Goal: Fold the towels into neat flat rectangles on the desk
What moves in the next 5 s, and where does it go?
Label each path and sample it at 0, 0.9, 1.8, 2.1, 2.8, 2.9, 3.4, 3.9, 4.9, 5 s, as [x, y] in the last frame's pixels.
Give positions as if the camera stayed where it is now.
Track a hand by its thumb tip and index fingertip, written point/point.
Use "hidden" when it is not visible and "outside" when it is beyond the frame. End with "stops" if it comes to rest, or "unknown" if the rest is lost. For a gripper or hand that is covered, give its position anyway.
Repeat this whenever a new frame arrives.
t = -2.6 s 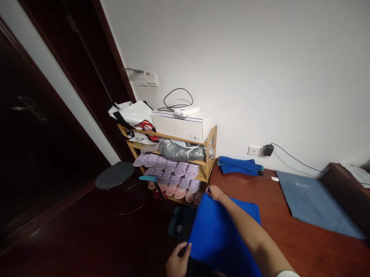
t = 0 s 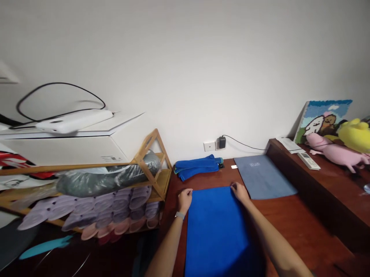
left hand: [192, 191]/[191, 190] [192, 188]/[195, 183] [200, 205]/[202, 198] [188, 210]/[191, 201] [187, 224]/[191, 211] [201, 226]/[206, 214] [184, 246]/[188, 236] [190, 254]/[195, 246] [181, 265]/[184, 256] [192, 253]/[196, 242]
right hand: [231, 187]/[232, 187] [233, 182]/[228, 180] [231, 198]/[227, 198] [243, 197]/[238, 195] [248, 213]/[240, 207] [238, 221]/[230, 214] [259, 233]/[249, 225] [255, 240]/[248, 233] [264, 245]/[256, 234] [254, 241]/[246, 229]

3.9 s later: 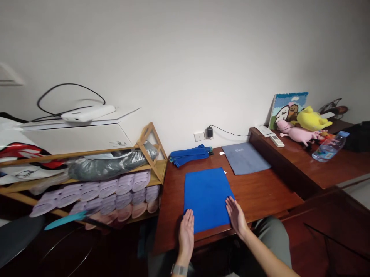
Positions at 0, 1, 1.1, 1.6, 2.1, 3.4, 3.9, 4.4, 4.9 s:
left hand: [185, 217]/[189, 210] [178, 223]/[181, 217] [186, 213]/[189, 206] [180, 210]/[182, 201] [197, 189]/[199, 183] [181, 178]/[182, 172] [182, 178]/[183, 173] [194, 181]/[195, 175] [184, 184]/[184, 178]
right hand: [234, 200]/[230, 198] [240, 201]/[236, 197] [233, 199]/[228, 194] [240, 193]/[235, 192] [218, 184]/[215, 183] [227, 166]/[223, 164] [225, 167]/[220, 168] [214, 174]/[209, 173] [228, 171]/[223, 170]

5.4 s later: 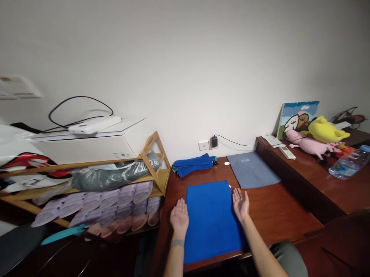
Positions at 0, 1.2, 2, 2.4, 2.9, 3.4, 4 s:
left hand: [180, 205]/[180, 198] [192, 207]/[193, 199] [179, 222]/[180, 210] [204, 225]/[207, 215] [198, 231]/[202, 218] [184, 246]/[183, 230] [184, 239]/[185, 224]
right hand: [242, 191]/[236, 188] [230, 193]/[224, 192] [250, 203]/[242, 199] [232, 217]/[224, 212] [237, 220]/[229, 214] [258, 220]/[249, 217] [251, 217]/[243, 214]

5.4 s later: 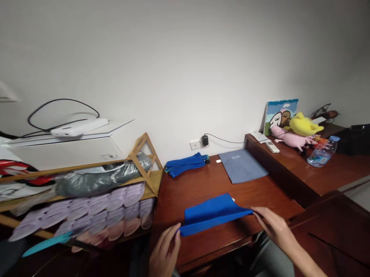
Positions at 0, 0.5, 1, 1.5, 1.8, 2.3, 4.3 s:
blue towel: [213, 214] [250, 188] [243, 150] [241, 163] stops
blue towel: [186, 164] [186, 164] [186, 164] [186, 164] [186, 164] [186, 164] [223, 226]
right hand: [259, 218]/[251, 209] [273, 145]/[270, 146] [265, 149]/[261, 148] [267, 174]/[263, 173] [264, 178]/[259, 174] [199, 168]/[197, 169] [239, 175]/[237, 172]

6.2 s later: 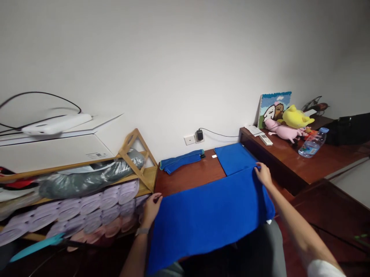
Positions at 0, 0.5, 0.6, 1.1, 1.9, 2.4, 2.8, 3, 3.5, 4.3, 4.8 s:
right hand: [255, 166]/[254, 166] [241, 188]/[238, 184] [240, 186]/[237, 182] [231, 186]/[231, 181] [258, 175]/[255, 173] [220, 184]/[216, 184] [259, 173]/[257, 173] [250, 175]/[248, 173] [234, 181]/[233, 179] [216, 190]/[213, 188] [258, 177]/[255, 176]

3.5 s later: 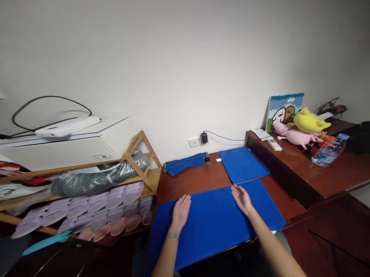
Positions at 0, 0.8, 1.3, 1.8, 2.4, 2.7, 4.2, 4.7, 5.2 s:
left hand: [182, 199]/[184, 193] [197, 200]/[200, 194] [154, 208]/[159, 205] [177, 211]/[177, 203] [193, 217]/[195, 209] [174, 222]/[179, 217] [174, 221]/[178, 216] unknown
right hand: [239, 187]/[237, 185] [219, 195]/[217, 194] [265, 184]/[262, 183] [236, 197]/[233, 190] [227, 205]/[225, 197] [245, 202]/[239, 200] [272, 187]/[269, 188] unknown

